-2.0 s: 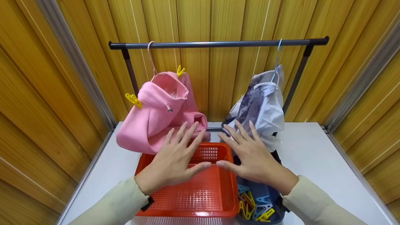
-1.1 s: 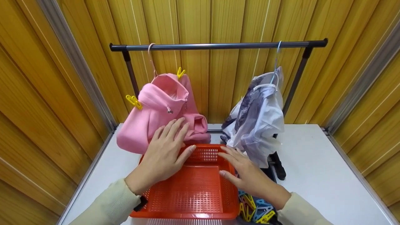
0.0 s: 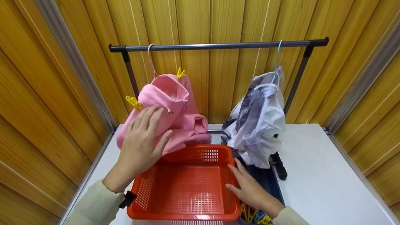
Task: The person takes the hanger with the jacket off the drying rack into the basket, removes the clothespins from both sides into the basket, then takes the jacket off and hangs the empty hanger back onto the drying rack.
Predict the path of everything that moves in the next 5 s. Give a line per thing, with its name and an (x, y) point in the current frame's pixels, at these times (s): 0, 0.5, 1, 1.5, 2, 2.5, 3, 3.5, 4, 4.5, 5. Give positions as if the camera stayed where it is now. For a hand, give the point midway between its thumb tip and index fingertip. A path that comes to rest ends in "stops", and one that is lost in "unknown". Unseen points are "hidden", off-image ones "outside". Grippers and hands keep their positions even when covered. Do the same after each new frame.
yellow clothespin: (181, 74) (181, 74) (181, 74) (181, 74) (181, 74) (181, 74) (181, 73) (181, 72) (179, 64) stops
left hand: (171, 123) (158, 116) (142, 109) (135, 106) (137, 105) (145, 119) (150, 121) (147, 122) (144, 118) (144, 120) (144, 125)

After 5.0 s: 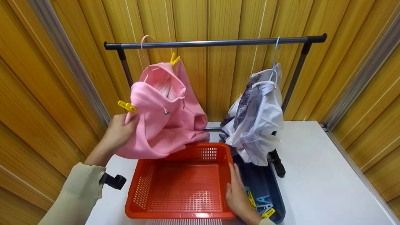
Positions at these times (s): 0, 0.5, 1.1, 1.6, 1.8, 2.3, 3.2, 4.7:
pink jacket: (160, 114) (161, 117) (162, 122) (164, 126) (165, 127) (166, 130) (168, 136) (169, 138)
pink hanger: (148, 66) (149, 71) (151, 77) (152, 82) (153, 84) (155, 91) (161, 103) (168, 117)
yellow clothespin: (174, 59) (177, 62) (179, 65) (181, 69) (182, 71) (184, 74) (189, 84) (195, 94)
yellow clothespin: (127, 107) (129, 114) (131, 122) (131, 129) (131, 131) (133, 138) (137, 147) (141, 157)
left hand: (141, 124) (142, 130) (146, 136) (146, 142) (147, 143) (150, 147) (151, 156) (153, 164)

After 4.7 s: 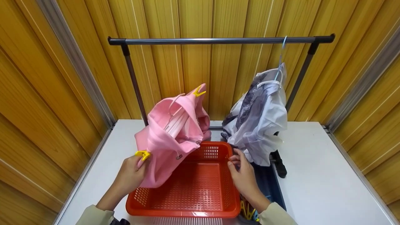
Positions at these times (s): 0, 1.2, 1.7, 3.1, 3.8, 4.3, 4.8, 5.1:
pink jacket: (172, 136) (172, 138) (172, 141) (172, 144) stops
pink hanger: (172, 114) (175, 128) (179, 131) (185, 141) (186, 144) (186, 149) (188, 153) (189, 155)
yellow clothespin: (199, 92) (202, 100) (204, 104) (208, 112) (208, 114) (209, 116) stops
yellow clothespin: (143, 154) (145, 164) (147, 167) (150, 175) (152, 178) (154, 181) (155, 183) (156, 184)
left hand: (155, 162) (156, 168) (157, 168) (157, 171) (158, 173) (160, 175) stops
right hand: (235, 158) (229, 157) (227, 153) (224, 145) (222, 136) (220, 131) (218, 126) (218, 125)

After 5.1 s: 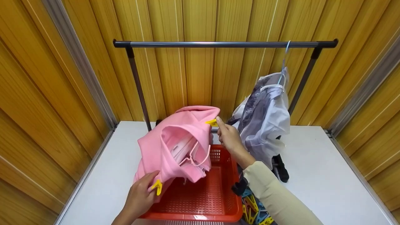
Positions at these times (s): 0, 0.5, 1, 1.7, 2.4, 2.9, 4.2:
yellow clothespin: (212, 122) (212, 125) (213, 127) (214, 128) (216, 129) (217, 131) (228, 140)
right hand: (221, 128) (221, 128) (221, 130) (222, 134) (225, 136) (226, 138) (237, 146)

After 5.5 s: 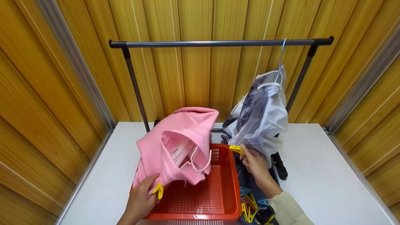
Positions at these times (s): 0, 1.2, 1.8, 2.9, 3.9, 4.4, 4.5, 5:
pink jacket: (174, 149) (174, 150) (174, 149) (174, 149) (174, 145) (174, 141) (174, 141) (175, 138)
pink hanger: (191, 163) (191, 163) (191, 163) (192, 161) (194, 152) (197, 145) (197, 144) (201, 139)
yellow clothespin: (236, 149) (242, 154) (243, 162) (243, 181) stops
yellow clothespin: (159, 191) (159, 191) (159, 190) (159, 188) (161, 181) (164, 176) (165, 175) (170, 172)
left hand: (162, 184) (162, 184) (161, 184) (162, 183) (162, 176) (163, 171) (163, 170) (167, 167)
right hand: (244, 154) (248, 162) (248, 168) (248, 183) (243, 172) (235, 171) (234, 171) (228, 173)

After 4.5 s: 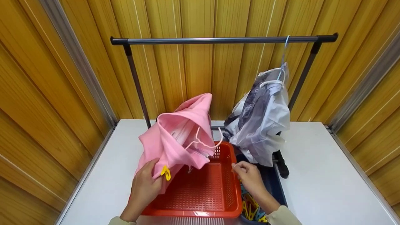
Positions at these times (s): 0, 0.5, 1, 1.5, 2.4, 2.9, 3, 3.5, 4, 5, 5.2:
pink hanger: (199, 141) (202, 137) (206, 135) (211, 135) (216, 136) stops
yellow clothespin: (166, 173) (171, 169) (178, 168) (183, 167) (190, 167) (189, 166) (189, 166) (190, 166) (190, 166) stops
left hand: (165, 168) (169, 165) (174, 163) (177, 162) (182, 162) stops
right hand: (236, 169) (230, 171) (222, 172) (215, 172) (205, 176) (199, 177) (198, 177) (196, 178) (198, 179) (200, 181) (201, 181)

